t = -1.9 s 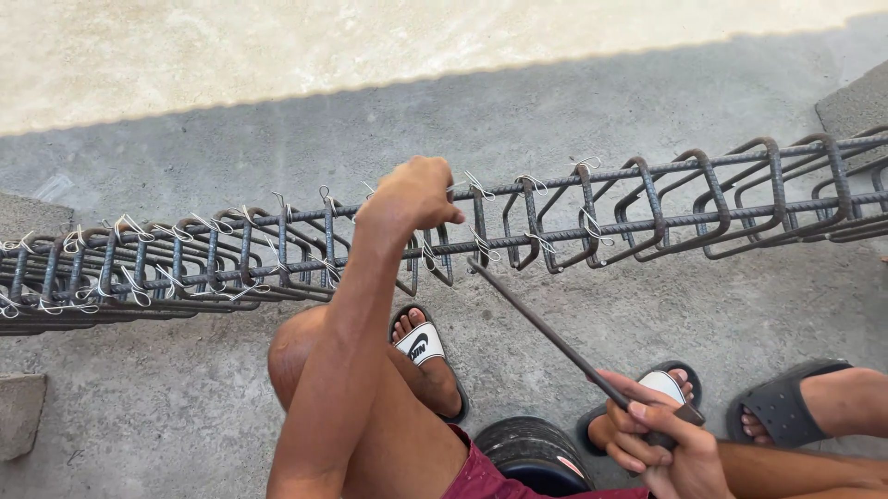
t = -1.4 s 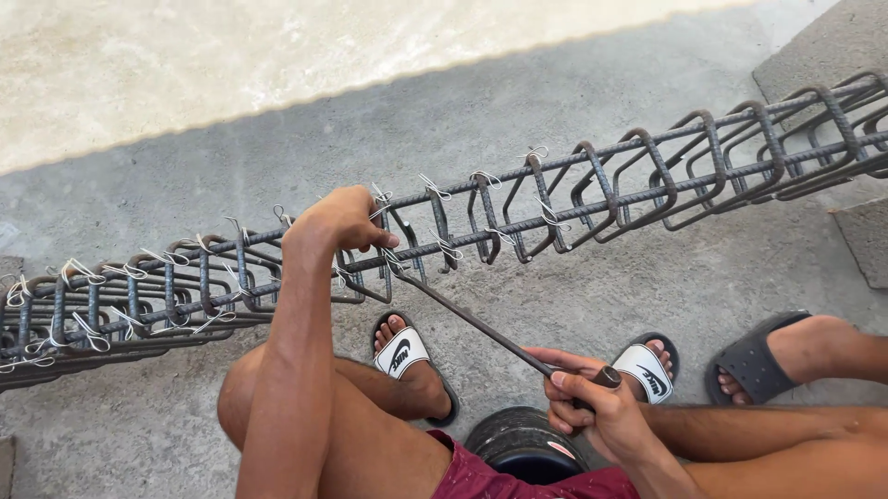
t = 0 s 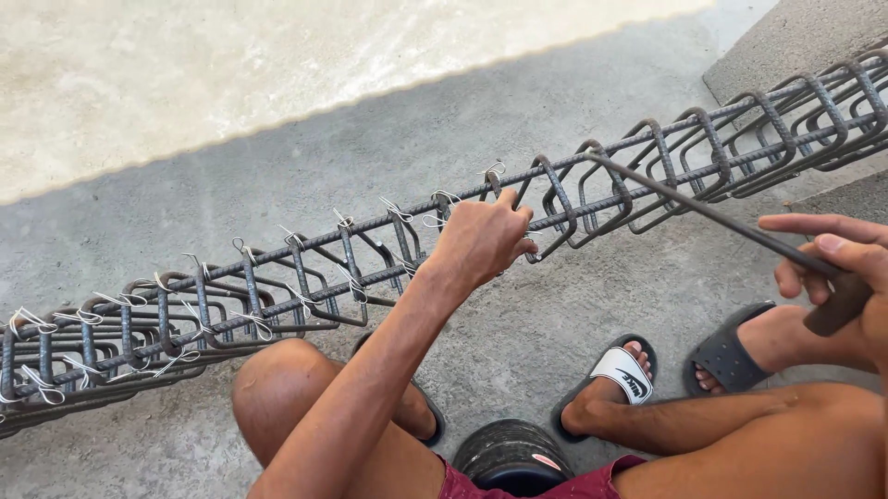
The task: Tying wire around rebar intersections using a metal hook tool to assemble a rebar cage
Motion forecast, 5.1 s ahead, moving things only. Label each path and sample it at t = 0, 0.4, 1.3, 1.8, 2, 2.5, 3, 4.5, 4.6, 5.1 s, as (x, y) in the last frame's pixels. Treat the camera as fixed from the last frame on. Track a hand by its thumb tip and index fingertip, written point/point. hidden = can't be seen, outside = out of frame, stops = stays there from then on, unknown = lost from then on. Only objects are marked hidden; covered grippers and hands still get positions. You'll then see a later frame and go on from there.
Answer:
metal hook tool with T-handle: (719, 218) (643, 143) (665, 132) (615, 166) (628, 160) (626, 159) (625, 165) (658, 153) (663, 148) (743, 144)
folded silver tie wire: (441, 216) (438, 231) (494, 211) (451, 230) (446, 232) (472, 218) (498, 204) (552, 205) (557, 204) (498, 232)
rectangular steel stirrup: (555, 202) (555, 202) (591, 187) (545, 206) (541, 211) (560, 225) (557, 201) stops
rectangular steel stirrup: (610, 184) (610, 184) (610, 184) (610, 184) (610, 184) (610, 184) (610, 175) (615, 160) (618, 176) (618, 176)
left hand: (532, 244)/(502, 224) (536, 233)/(502, 221) (612, 229)/(554, 148) (557, 241)/(512, 162) (557, 243)/(509, 164) (605, 226)/(554, 135) (613, 215)/(565, 140) (659, 203)/(621, 193) (660, 200)/(621, 194) (608, 209)/(574, 221)
right hand: (825, 247)/(767, 228) (665, 209)/(671, 161) (678, 230)/(685, 168) (649, 245)/(643, 187) (659, 243)/(660, 181) (631, 273)/(651, 178) (643, 279)/(636, 191) (678, 258)/(676, 174) (677, 256)/(678, 172) (739, 243)/(755, 165)

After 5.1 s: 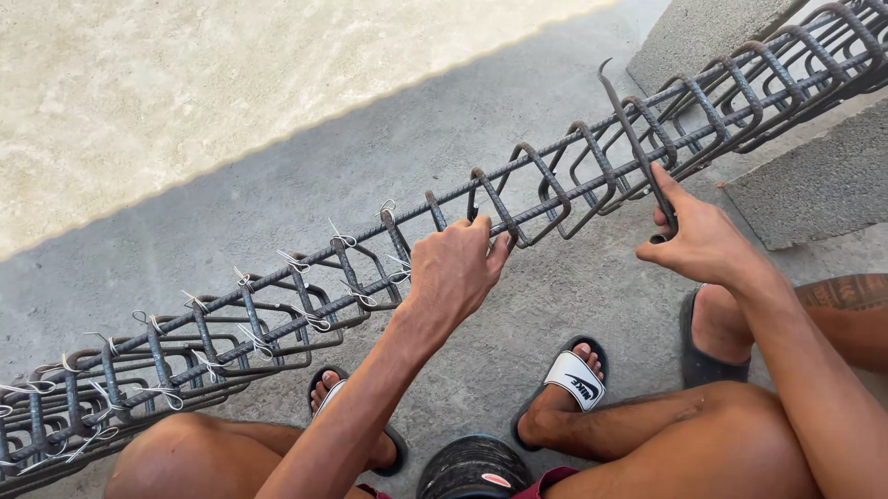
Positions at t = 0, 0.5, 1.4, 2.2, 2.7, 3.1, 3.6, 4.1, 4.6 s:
metal hook tool with T-handle: (640, 152) (622, 142) (601, 161) (565, 176) (564, 176) (543, 181) (518, 198) (596, 167) (657, 145)
folded silver tie wire: (402, 269) (388, 335) (368, 354) (371, 357) (369, 357) (374, 354) (397, 356) stops
left hand: (508, 235)/(480, 249) (482, 308)/(460, 315) (468, 320)/(448, 329) (470, 324)/(451, 332) (468, 326)/(451, 328) (469, 327)/(451, 330) (493, 335)/(474, 339) (494, 337)/(472, 347) (497, 340)/(474, 349)
right hand: (646, 253)/(656, 171) (657, 228)/(648, 157) (640, 254)/(626, 175) (596, 273)/(591, 193) (595, 273)/(589, 192) (581, 283)/(569, 198) (559, 295)/(545, 213) (635, 259)/(617, 177) (687, 238)/(673, 159)

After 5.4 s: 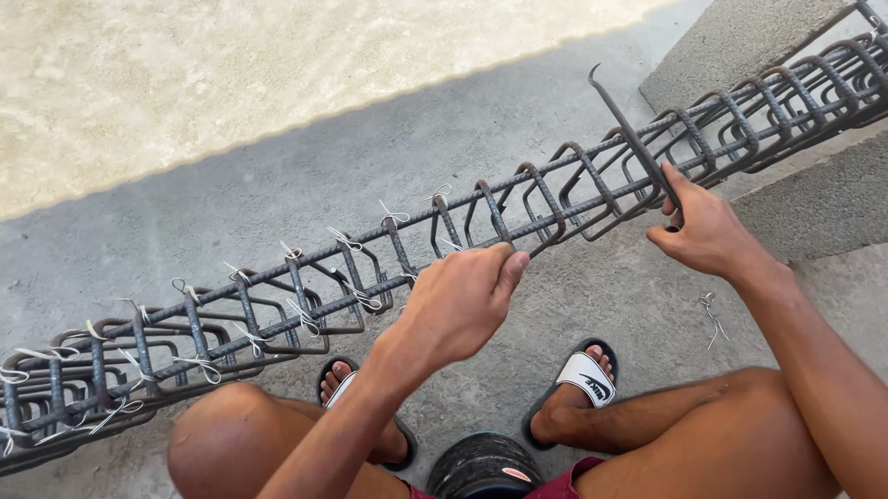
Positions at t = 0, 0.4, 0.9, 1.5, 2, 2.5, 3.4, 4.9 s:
metal hook tool with T-handle: (642, 150) (628, 145) (633, 148) (623, 148) stops
folded silver tie wire: (413, 279) (441, 236) (459, 253) (485, 208) (549, 175) (547, 182) (566, 183) (507, 217)
rectangular steel stirrup: (494, 222) (494, 222) (494, 222) (494, 222) (496, 242) (500, 239) hidden (498, 230)
left hand: (520, 255)/(505, 292) (425, 178)/(455, 186) (453, 190)/(451, 191) (509, 197)/(505, 179) (516, 274)/(483, 190) (522, 267)/(482, 187) (542, 240)/(523, 232) (462, 179)/(464, 185)
right hand: (656, 230)/(672, 166) (635, 214)/(652, 155) (642, 203)/(652, 155) (539, 214)/(535, 234) (581, 199)/(579, 219) (577, 206)/(581, 221) (551, 195)/(540, 197) (518, 211)/(516, 224)

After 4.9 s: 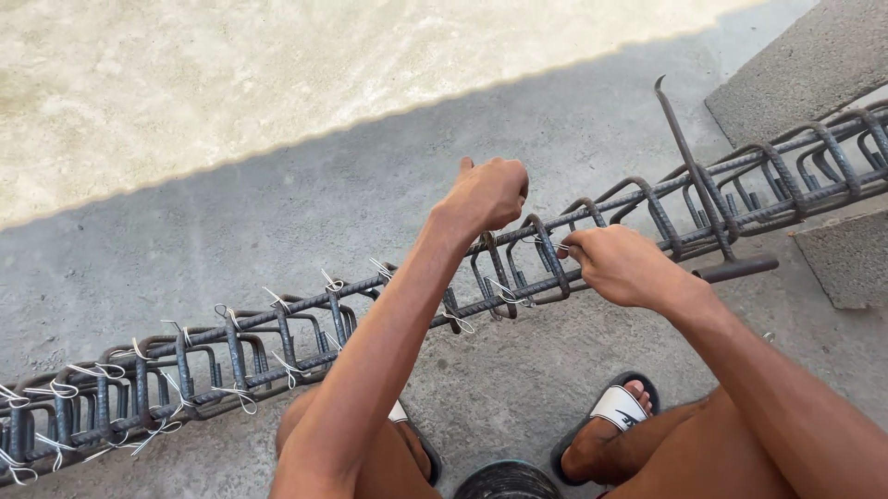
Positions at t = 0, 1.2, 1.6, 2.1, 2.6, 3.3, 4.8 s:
folded silver tie wire: (562, 247) (545, 227) (541, 226) (530, 216) (557, 228) (563, 213) hidden
left hand: (515, 200)/(516, 206) (516, 208)/(503, 221) (509, 204)/(496, 221) (518, 189)/(504, 200) (525, 213)/(520, 206) (559, 215)/(526, 221) (538, 209)/(532, 216)
right hand: (577, 245)/(571, 255) (586, 249)/(583, 255) (571, 245)/(570, 251) (568, 242)/(566, 247) (574, 227)/(577, 200) (572, 205)/(572, 189) (710, 238)/(722, 217)

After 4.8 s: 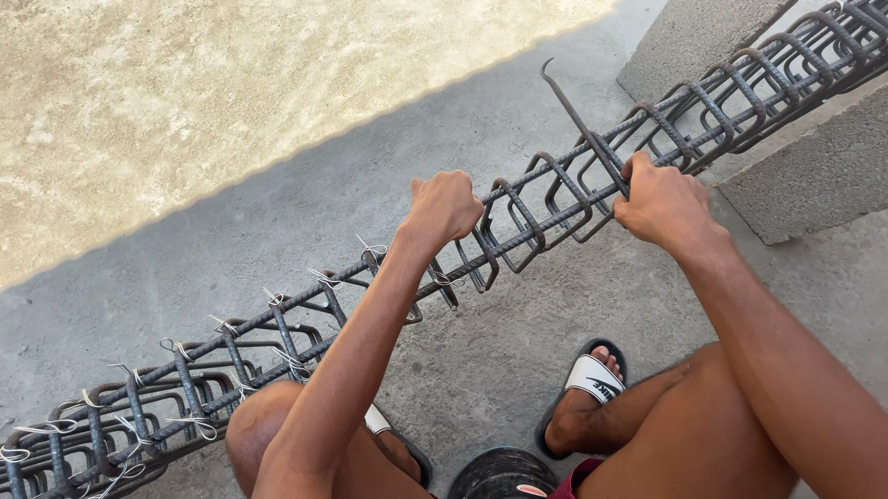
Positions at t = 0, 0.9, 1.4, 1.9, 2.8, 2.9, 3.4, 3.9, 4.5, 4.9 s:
metal hook tool with T-handle: (599, 150) (621, 156) (565, 283) (550, 288) (582, 279) (581, 275) (581, 274) (585, 257) stops
folded silver tie wire: hidden hidden (475, 210) (472, 210) (476, 223) (479, 225) (478, 231) (477, 223) (482, 207) (484, 201)
left hand: (465, 206)/(464, 213) (487, 202)/(456, 217) (480, 195)/(461, 212) (477, 198)/(464, 207) (487, 195)/(461, 210) (487, 195)/(463, 212) (504, 204)/(463, 224) (487, 191)/(465, 221) (477, 186)/(463, 214) (470, 185)/(463, 217)
right hand: (624, 205)/(632, 185) (622, 198)/(650, 177) (621, 339)/(614, 307) (606, 329)/(596, 304) (658, 309)/(645, 280) (670, 302)/(612, 263) (672, 294)/(601, 262) (675, 269)/(604, 242) (674, 269)/(620, 231) (660, 288)/(617, 235)

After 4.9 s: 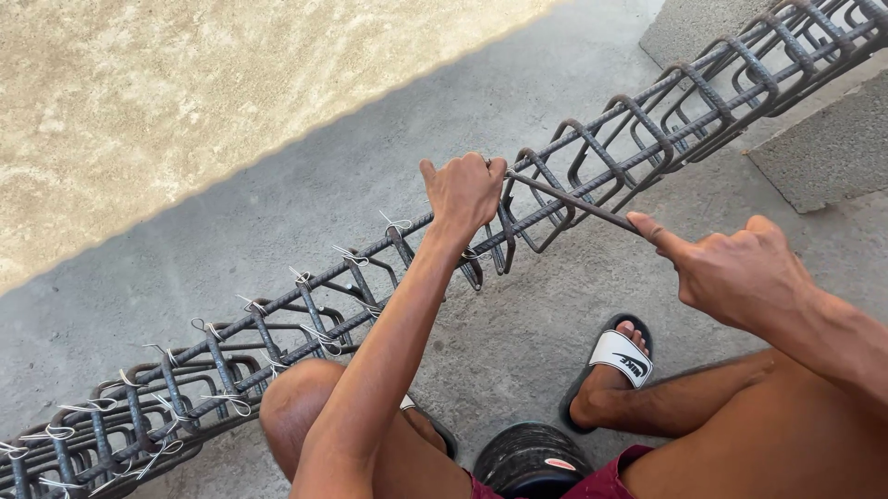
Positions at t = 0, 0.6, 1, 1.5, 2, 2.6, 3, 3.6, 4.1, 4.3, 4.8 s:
metal hook tool with T-handle: (615, 220) (603, 231) (592, 244) (593, 245) (592, 257) (590, 251) (600, 260) stops
folded silver tie wire: (508, 172) (504, 173) (498, 182) (499, 180) (504, 186) (501, 185) (503, 190) (490, 190) stops
left hand: (492, 156)/(486, 190) (494, 164)/(477, 195) (493, 167)/(481, 192) (498, 170)/(486, 195) (506, 166)/(483, 196) (493, 170)/(491, 180) (499, 178)/(492, 184) (509, 264)/(465, 205) (522, 254)/(468, 182) (522, 247)/(472, 201) (519, 236)/(467, 204)
right hand: (693, 256)/(648, 202) (673, 282)/(640, 225) (638, 308)/(626, 244) (626, 308)/(623, 252) (623, 317)/(621, 258) (624, 316)/(618, 257) (644, 304)/(620, 272) (643, 297)/(619, 276) (642, 292)/(622, 273) (642, 294)/(623, 273) (638, 293)/(616, 270)

